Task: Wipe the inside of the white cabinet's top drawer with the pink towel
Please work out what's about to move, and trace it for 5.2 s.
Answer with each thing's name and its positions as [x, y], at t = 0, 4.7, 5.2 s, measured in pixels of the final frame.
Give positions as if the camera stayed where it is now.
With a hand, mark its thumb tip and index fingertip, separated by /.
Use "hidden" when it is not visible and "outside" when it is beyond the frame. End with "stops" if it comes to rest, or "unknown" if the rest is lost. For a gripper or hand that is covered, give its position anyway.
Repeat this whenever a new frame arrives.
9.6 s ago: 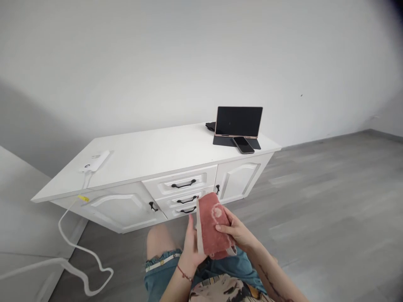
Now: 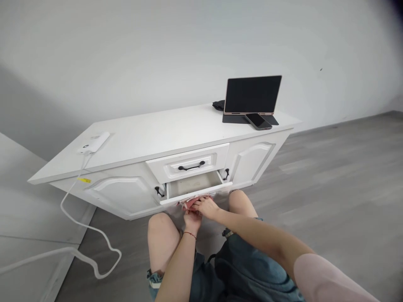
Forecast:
white drawer with black handle: [196, 195] [196, 183] [195, 180]
left hand: [191, 205]/[192, 205] [195, 189]/[192, 191] [195, 185]/[193, 186]

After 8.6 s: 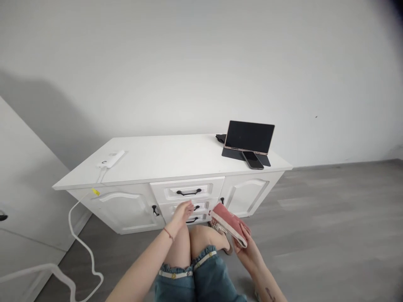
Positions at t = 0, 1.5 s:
white drawer with black handle: [188, 190] [192, 231]
left hand: [191, 202]/[190, 202] [189, 233]/[185, 235]

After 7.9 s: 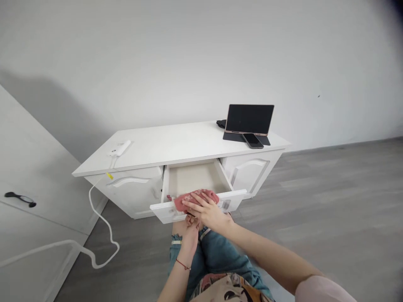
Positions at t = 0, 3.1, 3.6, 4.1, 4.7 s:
pink towel: [194, 200] [241, 218] [227, 227] [226, 202] [219, 206]
right hand: [195, 215]/[186, 210] [239, 214]/[239, 210] [229, 219]/[219, 222] [224, 199]/[221, 194] [217, 202]/[219, 199]

